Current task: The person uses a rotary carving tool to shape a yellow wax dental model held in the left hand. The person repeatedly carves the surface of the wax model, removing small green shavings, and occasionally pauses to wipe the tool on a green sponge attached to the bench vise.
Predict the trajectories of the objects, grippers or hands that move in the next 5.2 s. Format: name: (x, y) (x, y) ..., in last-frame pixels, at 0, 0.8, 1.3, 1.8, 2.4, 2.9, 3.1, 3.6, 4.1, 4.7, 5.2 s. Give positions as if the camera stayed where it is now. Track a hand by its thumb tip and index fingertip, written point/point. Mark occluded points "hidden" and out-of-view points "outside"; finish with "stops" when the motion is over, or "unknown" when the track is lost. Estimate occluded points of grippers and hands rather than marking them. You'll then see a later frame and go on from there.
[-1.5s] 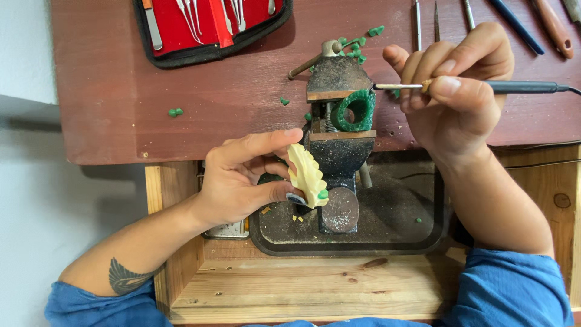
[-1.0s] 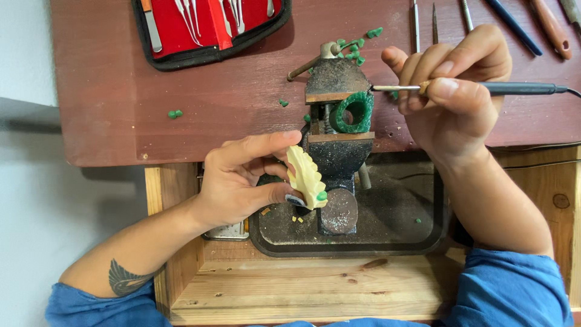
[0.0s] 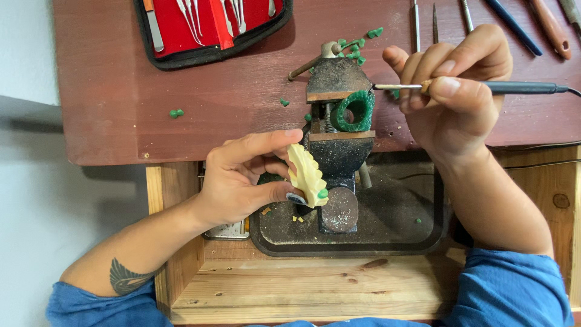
yellow dental model: (307, 175) (308, 175) (307, 175) (306, 176) (307, 188) stops
black corded wax carving pen: (478, 87) (478, 88) (479, 88) (480, 88) (451, 204) (440, 209) (438, 210) (439, 208) (441, 204) stops
left hand: (294, 194)/(293, 136) (294, 193)/(295, 136) (293, 195)/(293, 136) (293, 193)/(291, 137) (291, 200)/(294, 150) stops
right hand: (436, 83)/(451, 75) (437, 86)/(450, 77) (435, 86)/(451, 77) (436, 87)/(453, 76) (394, 212)/(414, 203) (386, 209)/(407, 205) (382, 215)/(404, 207) (386, 211)/(407, 206) (391, 206)/(411, 201) stops

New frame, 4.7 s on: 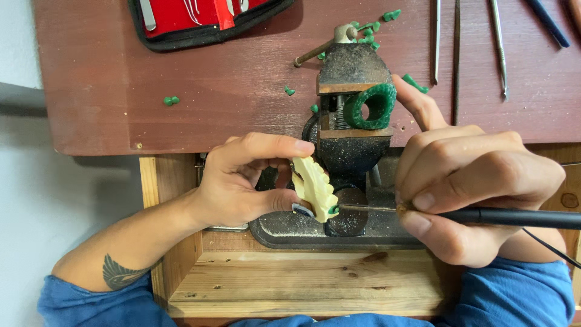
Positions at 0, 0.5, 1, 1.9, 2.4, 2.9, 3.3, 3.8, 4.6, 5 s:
yellow dental model: (315, 188) (314, 189) (315, 188) (314, 188) (313, 188) (314, 188) (313, 187) (296, 171) (300, 178) (302, 178)
black corded wax carving pen: (469, 215) (469, 215) (471, 215) (473, 218) (474, 219) (473, 219) (487, 199) (522, 83) stops
left hand: (296, 200)/(302, 148) (297, 200)/(302, 148) (296, 200)/(302, 148) (296, 199)/(301, 148) (297, 199)/(300, 148) (296, 200)/(302, 147) (295, 201)/(299, 146) (287, 191)/(268, 140) (298, 195)/(273, 153) (298, 193)/(280, 149)
right hand: (404, 212)/(432, 207) (407, 214)/(433, 208) (414, 214)/(436, 206) (413, 216)/(436, 211) (411, 216)/(433, 214) (411, 217)/(433, 211) (433, 198)/(461, 190) (484, 84)/(500, 70) (471, 79)/(489, 68) (468, 79)/(489, 67)

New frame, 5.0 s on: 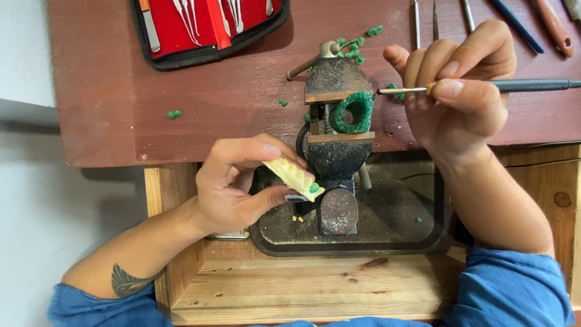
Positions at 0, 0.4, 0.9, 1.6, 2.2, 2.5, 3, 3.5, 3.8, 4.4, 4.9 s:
yellow dental model: (293, 179) (294, 178) (297, 179) (297, 183) (298, 181) (298, 180) (299, 180) (299, 179) (299, 179) (306, 190) (307, 190)
black corded wax carving pen: (486, 86) (486, 87) (487, 87) (487, 88) (487, 87) (485, 87) (486, 87) (486, 87) (487, 87) (469, 175) (447, 204)
left hand: (291, 194)/(271, 153) (291, 195)/(274, 153) (289, 195)/(277, 149) (291, 195)/(278, 158) (292, 193)/(282, 153) (292, 193)/(282, 154) (293, 192)/(281, 152) (292, 193)/(282, 151) (290, 192)/(280, 150) (291, 202)/(294, 152) (293, 203)/(299, 152)
right hand: (440, 86)/(457, 75) (438, 86)/(458, 75) (441, 86)/(457, 76) (440, 86)/(457, 75) (441, 86)/(458, 75) (438, 87)/(456, 76) (438, 87)/(456, 76) (439, 86)/(457, 77) (440, 85)/(458, 74) (427, 184)/(447, 170) (390, 206)/(413, 198)

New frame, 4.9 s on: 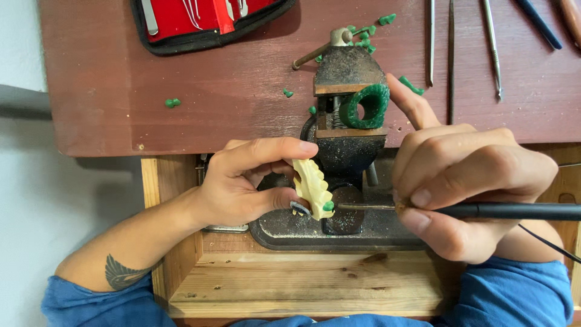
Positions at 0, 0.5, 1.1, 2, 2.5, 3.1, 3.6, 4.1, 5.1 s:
black corded wax carving pen: (467, 210) (463, 209) (463, 208) (462, 206) (463, 203) (464, 201) (462, 204) (463, 201) (467, 198)

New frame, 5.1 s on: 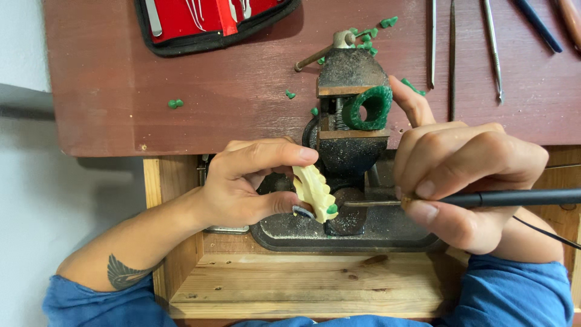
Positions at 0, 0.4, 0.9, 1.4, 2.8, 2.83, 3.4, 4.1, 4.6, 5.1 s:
right hand: (415, 205)/(436, 192) (406, 206)/(428, 197) (407, 206)/(426, 197) (405, 206)/(426, 200) (409, 205)/(432, 194) (411, 205)/(433, 193) (403, 205)/(426, 197) (404, 202)/(424, 196) (403, 205)/(429, 195) (409, 203)/(430, 193)

